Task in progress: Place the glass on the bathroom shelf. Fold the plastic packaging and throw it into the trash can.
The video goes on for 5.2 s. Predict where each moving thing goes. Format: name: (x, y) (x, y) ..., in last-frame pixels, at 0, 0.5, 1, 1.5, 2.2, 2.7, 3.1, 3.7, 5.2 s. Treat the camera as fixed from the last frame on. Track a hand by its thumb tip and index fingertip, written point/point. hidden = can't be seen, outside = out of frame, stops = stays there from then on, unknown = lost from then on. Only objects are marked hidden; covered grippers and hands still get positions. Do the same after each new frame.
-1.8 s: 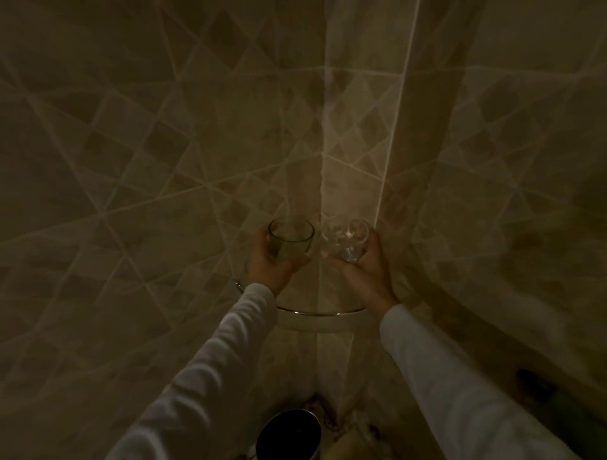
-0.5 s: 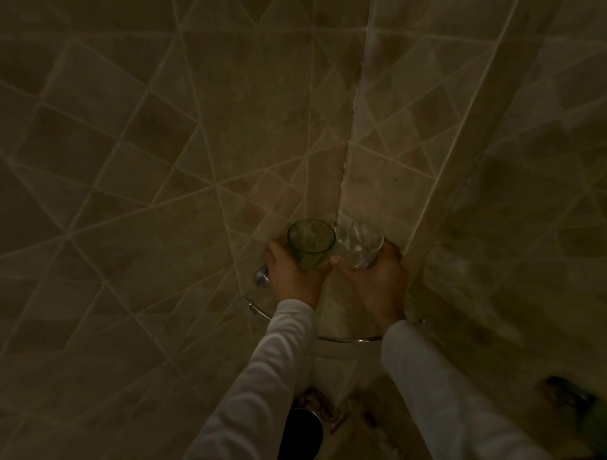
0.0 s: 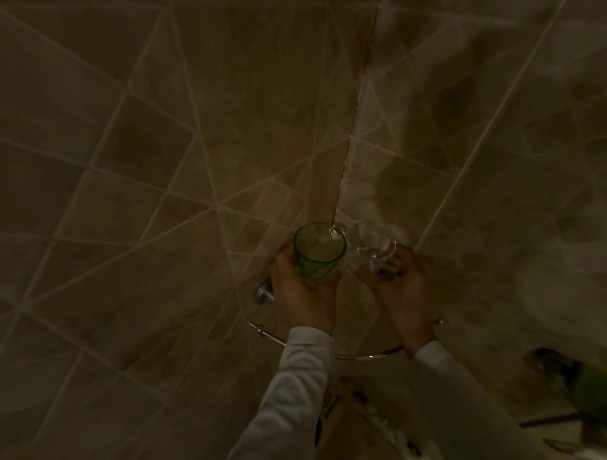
left hand: (343, 271)/(300, 245) (354, 293)/(300, 262) (377, 439)/(309, 400) unknown
right hand: (357, 276)/(376, 253) (372, 293)/(390, 271) (416, 406)/(428, 318) outside unknown

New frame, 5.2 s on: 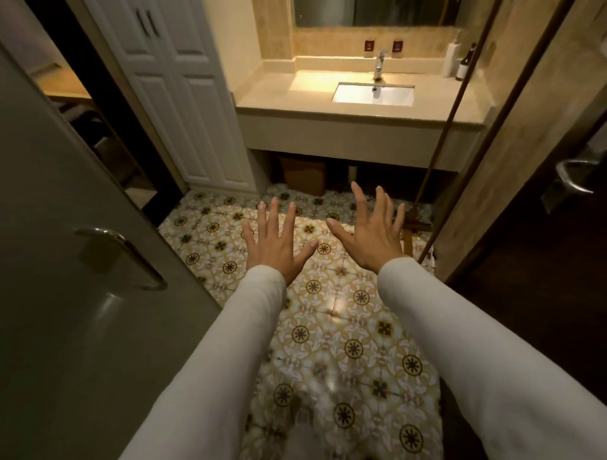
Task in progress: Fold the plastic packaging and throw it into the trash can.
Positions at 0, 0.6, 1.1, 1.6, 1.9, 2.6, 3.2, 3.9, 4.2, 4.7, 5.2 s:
clear plastic packaging: hidden hidden hidden (274, 93) (274, 93) (274, 93) (274, 93) (273, 87) (287, 79) (312, 71) (316, 59)
left hand: (314, 238)/(289, 204) (280, 148)/(261, 129) (290, 106)/(274, 93) (277, 79)/(263, 69) (267, 66)/(255, 57) (265, 48)/(256, 41) (257, 63)/(257, 66) (265, 73)/(260, 76) (277, 60)/(274, 72) (299, 50)/(301, 51) (299, 34)/(302, 35)
right hand: (332, 219)/(355, 185) (304, 138)/(319, 116) (308, 97)/(318, 81) (293, 73)/(300, 61) (282, 62)/(289, 51) (285, 47)/(293, 41) (289, 63)/(299, 60) (284, 64)/(282, 63) (297, 49)/(295, 50) (328, 47)/(327, 51) (330, 56)/(329, 58)

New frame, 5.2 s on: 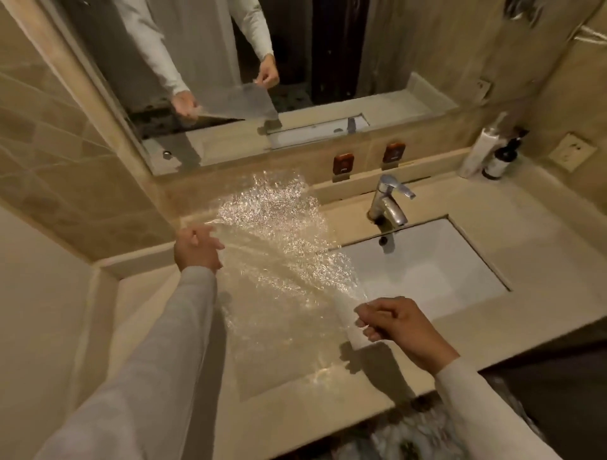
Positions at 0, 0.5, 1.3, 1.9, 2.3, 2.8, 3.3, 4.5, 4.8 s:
clear plastic packaging: (283, 280) (348, 336) (569, 434) outside outside hidden hidden hidden hidden
left hand: (201, 231)/(212, 230) (323, 238)/(320, 264) (438, 377)/(406, 384) outside outside unknown
right hand: (360, 313)/(355, 312) (421, 301)/(408, 302) outside unknown

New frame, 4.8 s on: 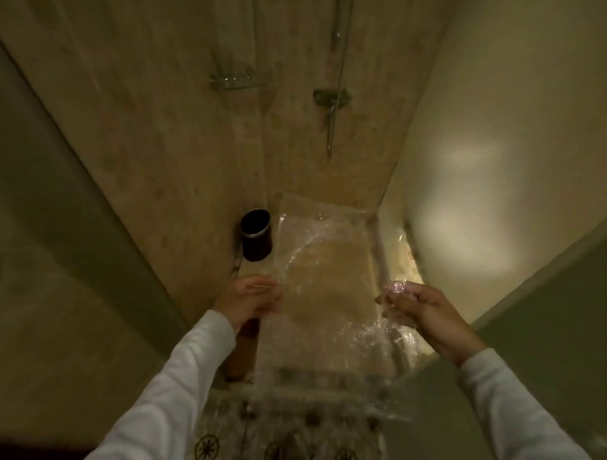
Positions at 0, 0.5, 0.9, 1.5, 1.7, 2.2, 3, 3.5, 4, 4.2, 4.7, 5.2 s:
clear plastic packaging: (330, 304) (326, 231) (344, 170) (354, 123) (347, 119) (328, 100) (308, 94) (290, 103) (278, 106) (279, 106) (275, 114) (249, 138)
left hand: (278, 294)/(277, 285) (275, 206)/(282, 201) (310, 156)/(303, 154) (326, 122)/(325, 122) (321, 119)/(319, 121) (298, 101)/(301, 96) (290, 87)/(289, 85) (268, 107)/(268, 98) (281, 104)/(276, 112) (282, 105)/(274, 112) (259, 116)/(259, 107) (244, 135)/(239, 140)
right hand: (391, 295)/(381, 289) (380, 208)/(377, 202) (383, 146)/(379, 137) (379, 121)/(375, 123) (372, 117)/(367, 118) (353, 102)/(349, 91) (294, 81)/(288, 88) (305, 98)/(306, 102) (298, 111)/(296, 115) (288, 100)/(281, 110) (264, 109)/(260, 106) (242, 126)/(236, 134)

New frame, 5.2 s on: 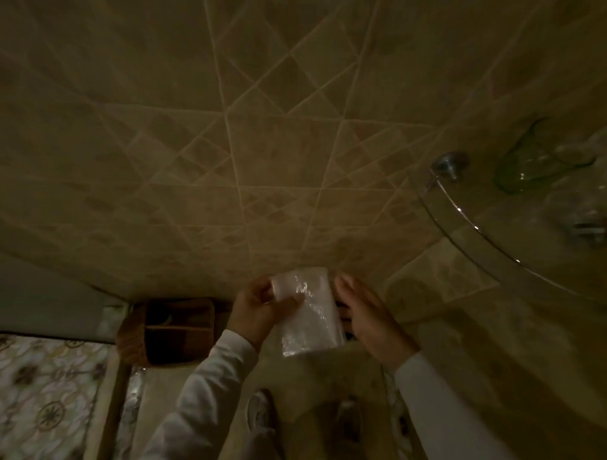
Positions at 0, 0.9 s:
clear plastic packaging: (307, 311) (339, 325)
left hand: (301, 299)/(294, 287) (319, 334)/(319, 329)
right hand: (331, 284)/(328, 272) (346, 330)/(346, 331)

